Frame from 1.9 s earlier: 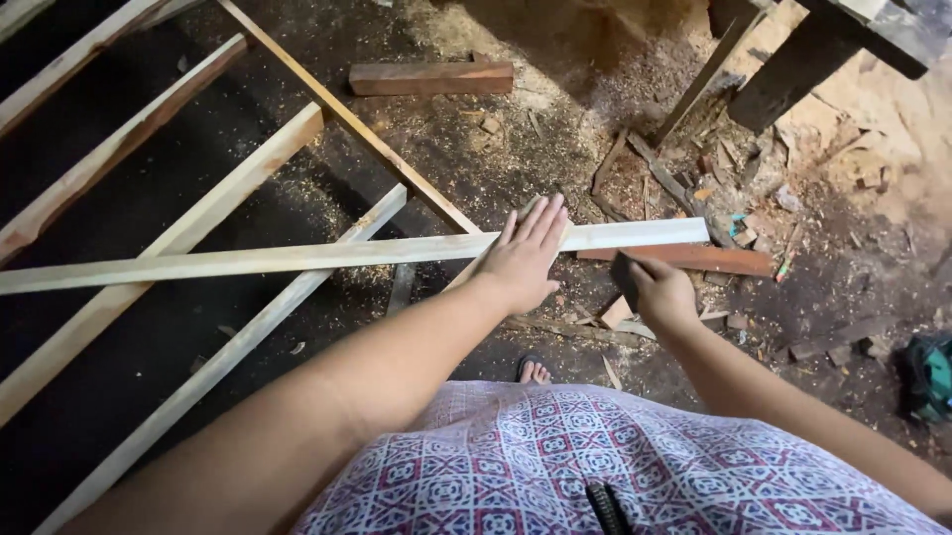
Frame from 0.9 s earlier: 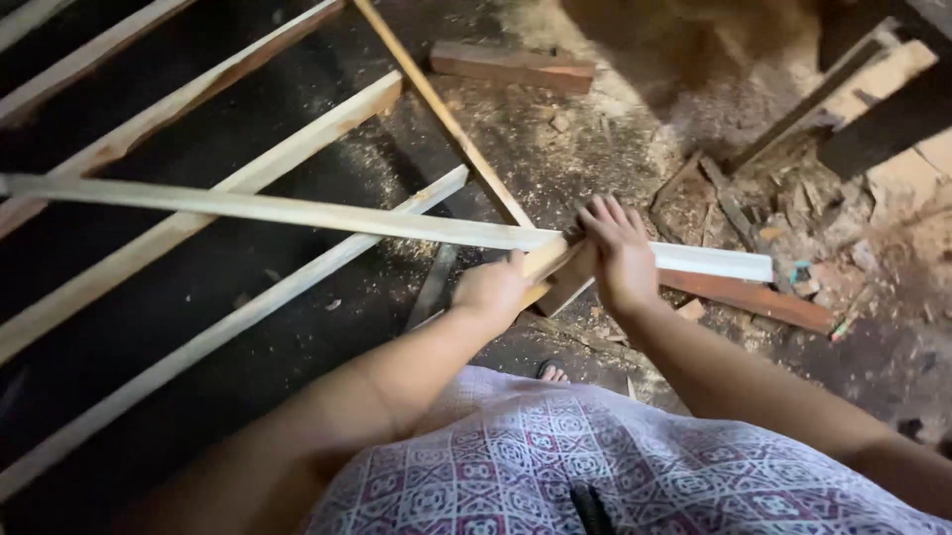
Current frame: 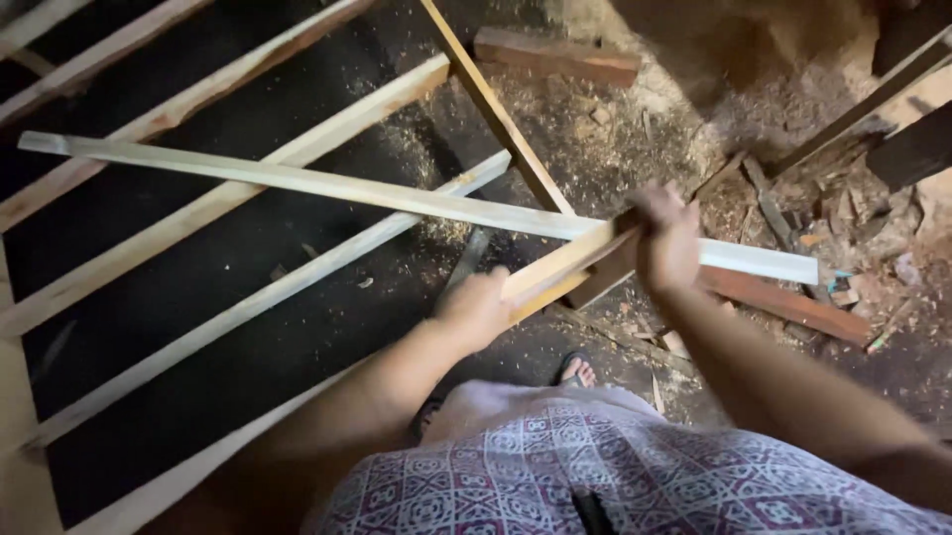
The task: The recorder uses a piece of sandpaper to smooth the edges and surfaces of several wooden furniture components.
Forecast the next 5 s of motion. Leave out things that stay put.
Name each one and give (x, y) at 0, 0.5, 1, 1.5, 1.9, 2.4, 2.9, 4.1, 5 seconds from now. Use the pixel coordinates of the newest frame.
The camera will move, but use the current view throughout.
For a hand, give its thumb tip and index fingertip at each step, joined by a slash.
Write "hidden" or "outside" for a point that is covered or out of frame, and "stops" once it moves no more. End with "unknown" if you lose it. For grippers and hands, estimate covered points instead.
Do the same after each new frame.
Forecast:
dark gray sandpaper piece: (631, 215) (547, 266) (444, 305) (434, 311) (485, 291) (423, 317) (347, 364) (460, 308) (511, 278)
left hand: (512, 301)/(500, 287) (407, 359)/(392, 348) (405, 358)/(390, 340) (408, 359)/(391, 340) (408, 359)/(391, 341) (376, 383)/(363, 345) (347, 403)/(338, 386) (355, 396)/(339, 379) (377, 387)/(354, 374)
right hand: (619, 223)/(620, 200) (543, 269)/(531, 256) (480, 302)/(472, 289) (476, 304)/(465, 285) (488, 283)/(481, 282) (459, 310)/(439, 301) (390, 350)/(371, 356) (451, 327)/(436, 323) (494, 270)/(483, 267)

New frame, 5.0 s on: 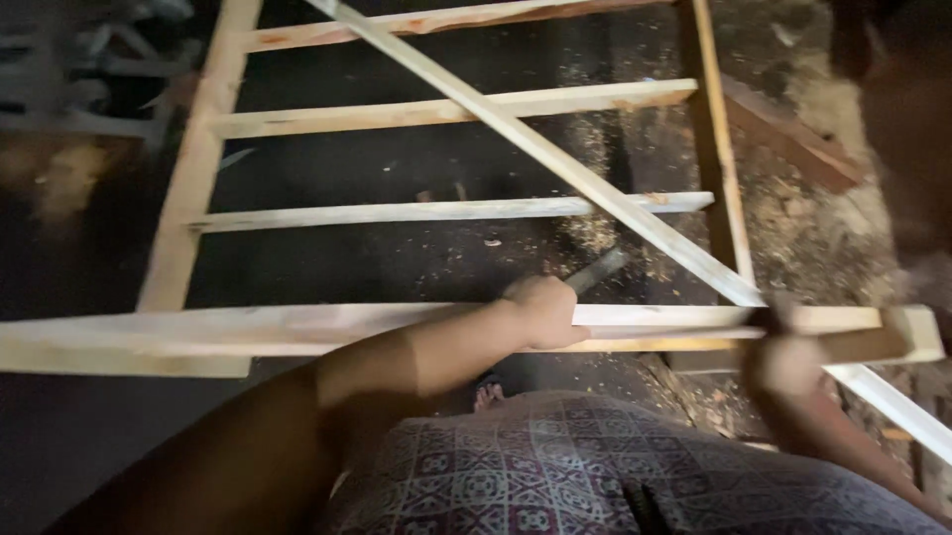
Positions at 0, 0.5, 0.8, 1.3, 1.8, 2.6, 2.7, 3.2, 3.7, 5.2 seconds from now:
dark gray sandpaper piece: (760, 318) (777, 318) (833, 316) (808, 313) (735, 308) (651, 300) (696, 307) (591, 301) (528, 296) (488, 335)
left hand: (586, 342)/(560, 320) (634, 318)/(603, 320) (635, 314)/(604, 317) (636, 314)/(605, 317) (551, 339)/(541, 313) (546, 336)/(535, 315) (545, 337)/(534, 315) (427, 335)/(434, 310) (402, 328)/(406, 307) (421, 296)/(444, 301)
right hand: (750, 302)/(728, 294) (748, 325)/(738, 305) (822, 302)/(789, 303) (781, 308)/(759, 290) (728, 300)/(705, 298) (667, 328)/(640, 306) (688, 318)/(669, 307) (570, 336)/(559, 301) (523, 328)/(516, 300) (499, 312)/(480, 311)

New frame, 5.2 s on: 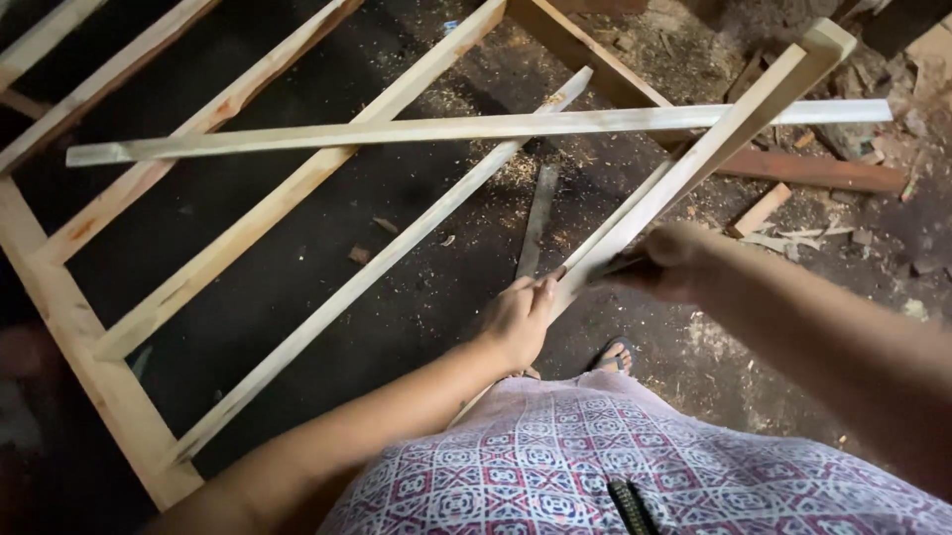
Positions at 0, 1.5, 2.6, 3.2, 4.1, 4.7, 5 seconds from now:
dark gray sandpaper piece: (613, 269) (588, 301) (590, 304) (601, 290) (619, 260) (644, 234) (636, 245)
left hand: (549, 283)/(557, 275) (562, 293)/(560, 268) (566, 295)/(559, 268) (567, 294)/(558, 268) (567, 296)/(556, 273) (586, 280)/(571, 258) (604, 265)/(588, 253)
right hand: (606, 244)/(587, 259) (596, 275)/(592, 271) (614, 263)/(617, 250) (599, 263)/(589, 269) (621, 256)/(624, 257) (611, 263)/(610, 265) (651, 220)/(645, 230)

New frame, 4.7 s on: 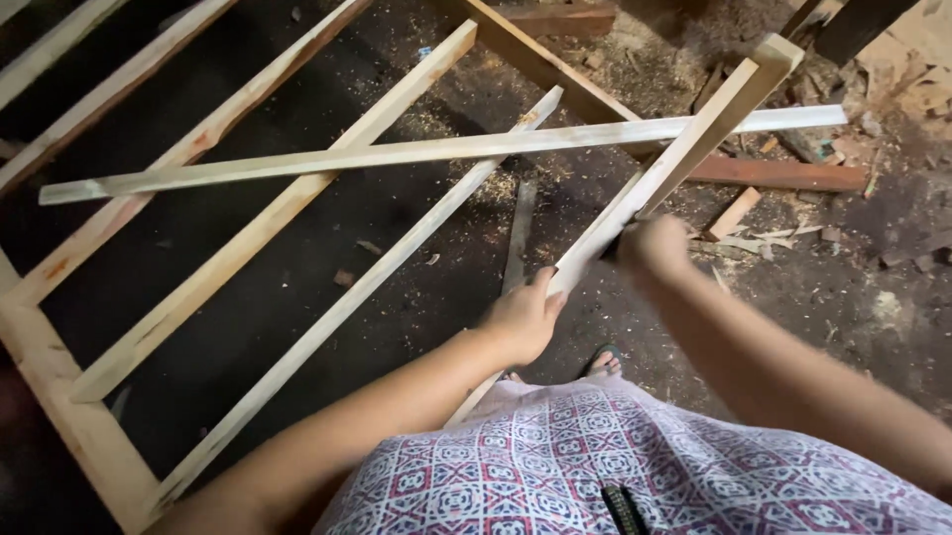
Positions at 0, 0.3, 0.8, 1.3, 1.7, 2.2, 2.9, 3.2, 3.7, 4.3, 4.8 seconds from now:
dark gray sandpaper piece: (617, 244) (610, 255) (610, 214) (665, 164) (684, 124) (712, 100) (759, 53) (768, 55) (777, 39) (713, 92) (716, 105)
left hand: (563, 292)/(547, 271) (580, 276)/(565, 265) (597, 262)/(571, 251) (643, 213)/(617, 208) (678, 168)/(649, 163) (691, 156)/(663, 153) (689, 158)/(666, 153) (688, 159)/(663, 156) (686, 159)/(663, 155) (690, 154)/(666, 151) (693, 152)/(669, 151)
right hand: (587, 274)/(587, 276) (623, 231)/(618, 240) (646, 225)/(629, 196) (704, 169)/(674, 150) (724, 118)/(703, 111) (750, 93)/(724, 84) (771, 65)/(754, 60) (778, 68)/(751, 72) (771, 50)/(742, 67) (759, 83)/(734, 84) (769, 104)/(740, 103)

